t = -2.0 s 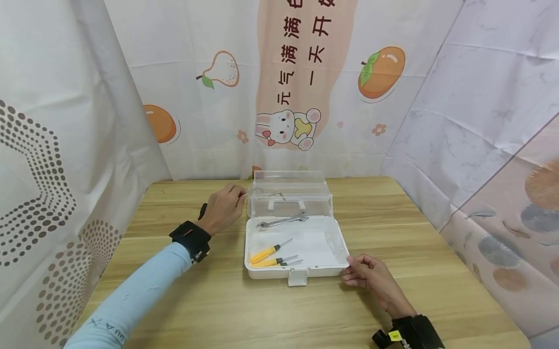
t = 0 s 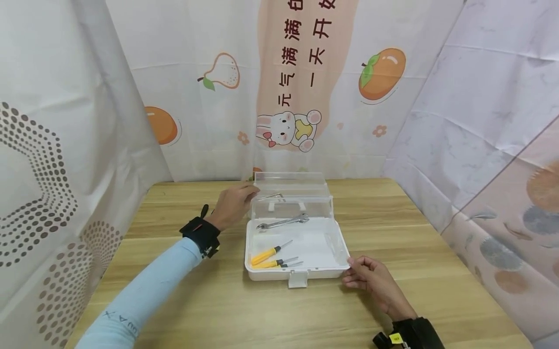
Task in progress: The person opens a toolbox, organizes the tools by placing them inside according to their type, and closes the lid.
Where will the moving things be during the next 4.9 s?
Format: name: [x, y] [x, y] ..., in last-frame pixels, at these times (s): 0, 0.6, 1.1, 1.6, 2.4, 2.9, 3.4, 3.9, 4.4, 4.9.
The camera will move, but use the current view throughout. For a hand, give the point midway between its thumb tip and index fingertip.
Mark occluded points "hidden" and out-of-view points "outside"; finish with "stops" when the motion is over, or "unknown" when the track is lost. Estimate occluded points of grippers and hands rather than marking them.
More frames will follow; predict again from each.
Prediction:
small black screwdriver: [204, 212] [204, 212] [202, 215] [201, 221] [195, 219] [196, 211] [197, 206] [200, 204] [202, 202] [207, 199]
left hand: [260, 194] [199, 231] [195, 233] [192, 238] [179, 230] [180, 224] [183, 217] [185, 214] [188, 212] [192, 209]

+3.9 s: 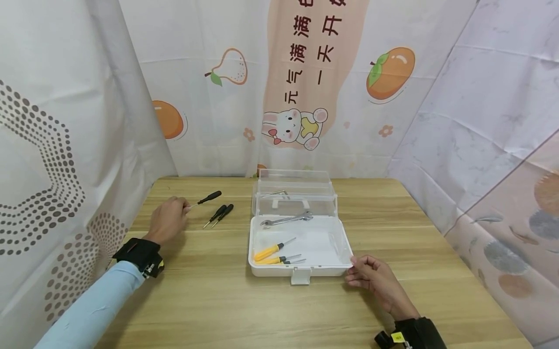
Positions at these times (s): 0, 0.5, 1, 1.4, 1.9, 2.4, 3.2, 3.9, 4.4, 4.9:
small black screwdriver: [205, 200] [207, 198] [213, 195] [217, 192] [220, 190] [223, 188] [230, 182] [237, 180] [246, 178] [253, 178]
left hand: [190, 209] [192, 207] [197, 204] [201, 202] [205, 199] [209, 197] [216, 192] [224, 188] [233, 185] [239, 185]

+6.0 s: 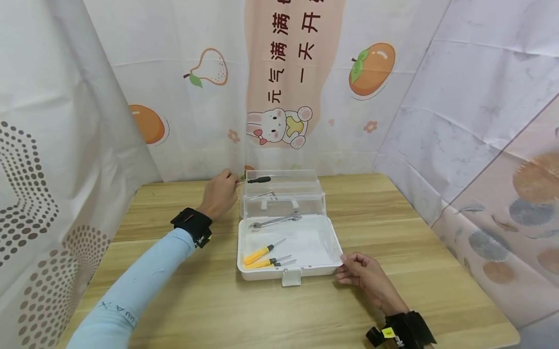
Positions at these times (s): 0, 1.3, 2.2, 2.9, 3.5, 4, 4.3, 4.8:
small black screwdriver: [254, 180] [269, 182] stops
small black screwdriver: hidden hidden [202, 221] [188, 220] [192, 216] [194, 210] [196, 206] [200, 202]
left hand: [241, 184] [222, 200] [193, 236] [182, 233] [177, 230] [182, 222] [185, 216] [188, 212]

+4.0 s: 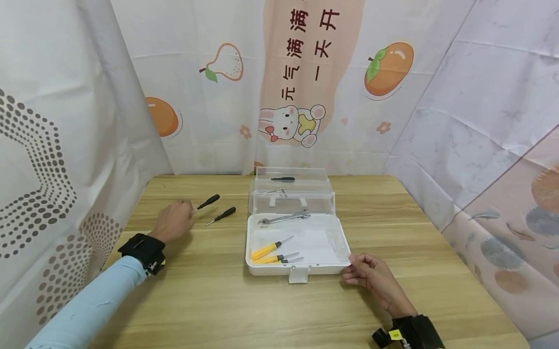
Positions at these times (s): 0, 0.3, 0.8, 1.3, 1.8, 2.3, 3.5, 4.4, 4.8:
small black screwdriver: [205, 204] [207, 200] [211, 197] [213, 192] [217, 190] [221, 187] [231, 182] [241, 179] [244, 179]
left hand: [193, 215] [196, 210] [198, 206] [200, 201] [205, 199] [210, 195] [220, 190] [229, 187] [233, 185]

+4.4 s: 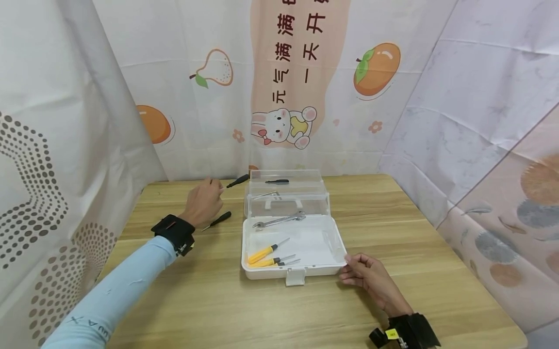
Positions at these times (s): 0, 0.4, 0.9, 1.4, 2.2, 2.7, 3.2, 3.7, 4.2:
small black screwdriver: [235, 183] [238, 183] [245, 182] [251, 182] [262, 181] [266, 180] [271, 181] stops
left hand: [223, 191] [227, 189] [233, 189] [241, 186] [253, 181] [259, 180] [252, 183] [215, 224] [211, 230]

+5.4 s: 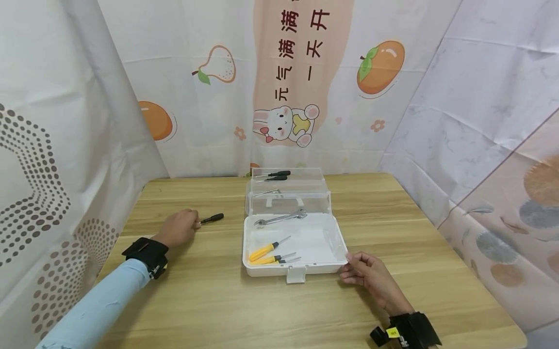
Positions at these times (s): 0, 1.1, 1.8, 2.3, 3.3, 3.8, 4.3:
small black screwdriver: [209, 220] [208, 211] [211, 203] [215, 197] [223, 188] [228, 186] [233, 182]
left hand: [200, 226] [198, 217] [203, 208] [206, 203] [214, 195] [219, 192] [225, 188]

